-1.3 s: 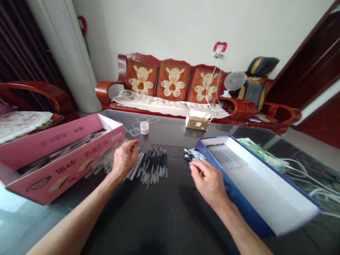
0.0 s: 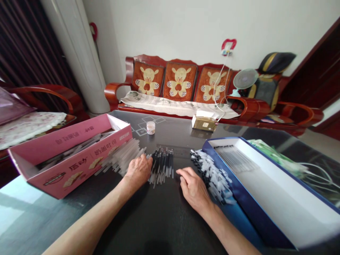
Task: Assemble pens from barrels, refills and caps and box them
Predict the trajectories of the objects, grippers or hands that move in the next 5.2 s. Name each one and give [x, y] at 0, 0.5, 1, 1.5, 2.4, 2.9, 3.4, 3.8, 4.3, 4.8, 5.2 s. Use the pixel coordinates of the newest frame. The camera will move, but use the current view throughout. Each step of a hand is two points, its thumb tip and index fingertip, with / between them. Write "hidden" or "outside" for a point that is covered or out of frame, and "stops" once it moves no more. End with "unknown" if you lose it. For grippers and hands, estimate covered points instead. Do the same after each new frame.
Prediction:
translucent pen barrel: [142, 152] [147, 150] [157, 154] [166, 158] [167, 166] hidden hidden hidden hidden hidden hidden
left hand: [146, 165]/[149, 164] [148, 159]/[150, 159] [157, 158]/[160, 152] [160, 163]/[167, 155] [167, 168]/[170, 162] [168, 173]/[179, 163] [165, 170]/[175, 161] [165, 170]/[175, 162] [166, 171]/[176, 163] [167, 173]/[176, 164] [169, 173]/[176, 166]
right hand: [182, 177]/[175, 173] [178, 174]/[179, 173] [191, 172]/[190, 175] [188, 168]/[187, 161] [196, 160]/[195, 158] [183, 167]/[179, 165] [188, 154]/[185, 150] [192, 159]/[188, 158] [194, 167]/[189, 167] [203, 195]/[199, 197] [183, 168]/[180, 164]

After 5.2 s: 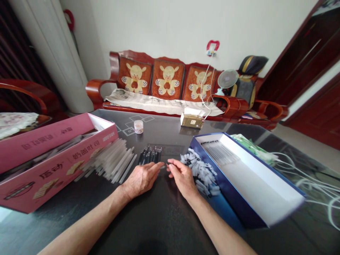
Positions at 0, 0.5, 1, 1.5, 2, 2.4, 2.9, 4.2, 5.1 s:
translucent pen barrel: hidden [161, 167] [160, 169] [160, 169] [161, 169] [161, 169] [156, 153] [154, 156] [157, 159]
left hand: [158, 171]/[164, 163] [158, 171]/[164, 164] [158, 171]/[161, 168] [158, 171]/[159, 171] [158, 171]/[159, 171] [158, 171]/[160, 171] [154, 164]/[158, 155] [156, 164]/[159, 156] [157, 168]/[162, 161]
right hand: [171, 165]/[168, 161] [167, 166]/[164, 162] [165, 168]/[163, 164] [167, 164]/[164, 167] [166, 165]/[163, 169] [165, 165]/[163, 171] [166, 167]/[162, 169] [193, 181]/[187, 174] [193, 171]/[192, 172]

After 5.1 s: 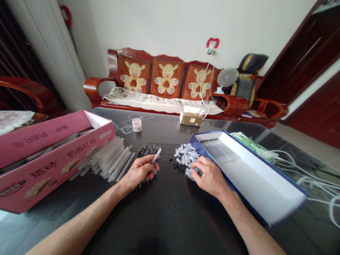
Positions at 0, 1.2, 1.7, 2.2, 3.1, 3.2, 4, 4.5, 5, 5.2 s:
translucent pen barrel: [156, 157] [166, 172] [166, 174] [166, 175] [214, 150] [212, 151] hidden hidden hidden hidden
translucent pen cap: hidden [176, 167] [172, 172] [171, 175] hidden hidden hidden hidden hidden hidden
translucent pen barrel: hidden hidden hidden hidden hidden hidden [127, 149] [128, 149] [133, 147] [140, 155]
left hand: [155, 166]/[160, 159] [165, 176]/[171, 173] [164, 176]/[162, 184] [163, 177]/[161, 179] [146, 158]/[152, 148] [141, 154]/[146, 145] [133, 158]/[133, 160] [132, 159]/[132, 160] [134, 154]/[139, 153] [140, 153]/[146, 147]
right hand: [192, 169]/[192, 170] [177, 168]/[176, 163] [175, 170]/[174, 170] [173, 172]/[174, 172] [221, 154]/[219, 158] [219, 154]/[218, 158] [164, 167]/[155, 160] [163, 167]/[157, 167] [168, 169]/[160, 171] [167, 171]/[161, 175]

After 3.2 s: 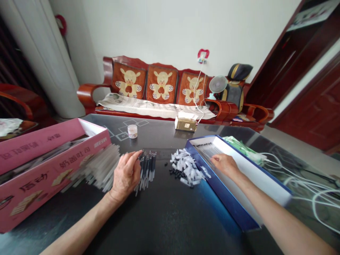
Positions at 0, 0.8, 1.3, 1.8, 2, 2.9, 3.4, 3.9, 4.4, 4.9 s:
translucent pen barrel: hidden [122, 157] [123, 157] [128, 154] [136, 162] [145, 159] [150, 162] [152, 166] hidden hidden
black ink refill: hidden hidden [160, 161] [160, 167] [160, 166] [166, 160] [170, 156] [168, 157] [162, 156] hidden
left hand: [137, 162]/[142, 152] [129, 166]/[129, 167] [127, 167]/[127, 168] [129, 162]/[135, 161] [135, 161]/[141, 155] [142, 162]/[146, 158] [140, 169]/[151, 158] [143, 171]/[154, 161] [146, 168]/[151, 157] [147, 170]/[153, 159]
right hand: [212, 158]/[212, 162] [160, 174]/[151, 167] [159, 174]/[153, 174] [164, 176]/[155, 178] [163, 178]/[158, 182] [155, 175]/[152, 176] [184, 146]/[187, 141] [181, 148]/[184, 144] [176, 149]/[179, 148] [173, 161]/[169, 161]

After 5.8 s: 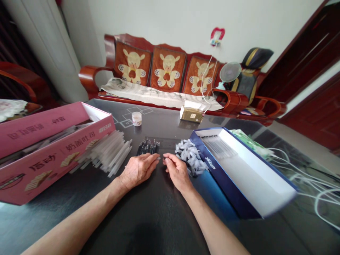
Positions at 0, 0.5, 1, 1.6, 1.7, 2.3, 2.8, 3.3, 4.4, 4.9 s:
translucent pen barrel: hidden [161, 160] [160, 161] [160, 163] [160, 164] [161, 167] [150, 151] [147, 146] [163, 158] [161, 160]
left hand: [157, 162]/[159, 156] [157, 163]/[161, 156] [158, 164]/[160, 159] [158, 165]/[159, 162] [158, 166]/[159, 162] [158, 167]/[158, 164] [155, 157]/[153, 162] [151, 152]/[153, 145] [161, 161]/[166, 155] [160, 162]/[159, 169]
right hand: [168, 159]/[164, 155] [165, 159]/[164, 157] [163, 160]/[162, 158] [163, 162]/[161, 162] [163, 162]/[161, 164] [163, 160]/[162, 170] [169, 156]/[163, 160] [175, 159]/[173, 161] [176, 152]/[176, 151] [169, 156]/[170, 155]

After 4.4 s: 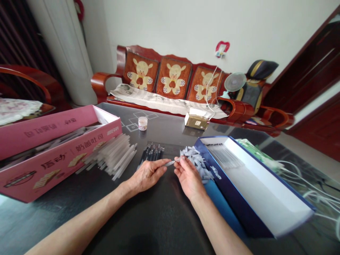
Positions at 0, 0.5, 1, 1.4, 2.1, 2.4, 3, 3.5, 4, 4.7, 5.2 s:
translucent pen barrel: [168, 164] [166, 166] [166, 166] [171, 166] [222, 152] [217, 157] hidden hidden hidden hidden hidden
translucent pen cap: [177, 160] [172, 163] [169, 165] [176, 166] hidden hidden hidden hidden hidden hidden hidden
translucent pen barrel: hidden hidden hidden hidden hidden hidden [133, 149] [143, 146] [163, 164] [154, 150] [158, 154]
black ink refill: hidden hidden hidden hidden hidden hidden hidden hidden hidden [160, 162] [171, 166]
left hand: [166, 167]/[171, 161] [165, 168]/[164, 175] [164, 169]/[162, 171] [165, 171]/[161, 171] [149, 152]/[152, 143] [128, 137]/[128, 132] [134, 157]/[131, 159] [142, 150]/[141, 149] [159, 156]/[158, 153] [149, 155]/[153, 147] [152, 160]/[157, 153]
right hand: [181, 159]/[182, 158] [174, 162]/[175, 161] [174, 163]/[176, 164] [170, 169]/[171, 166] [230, 156]/[228, 157] [225, 159]/[224, 163] [180, 170]/[174, 168] [193, 166]/[190, 161] [175, 173]/[172, 168] [168, 177]/[160, 166] [174, 176]/[167, 176]

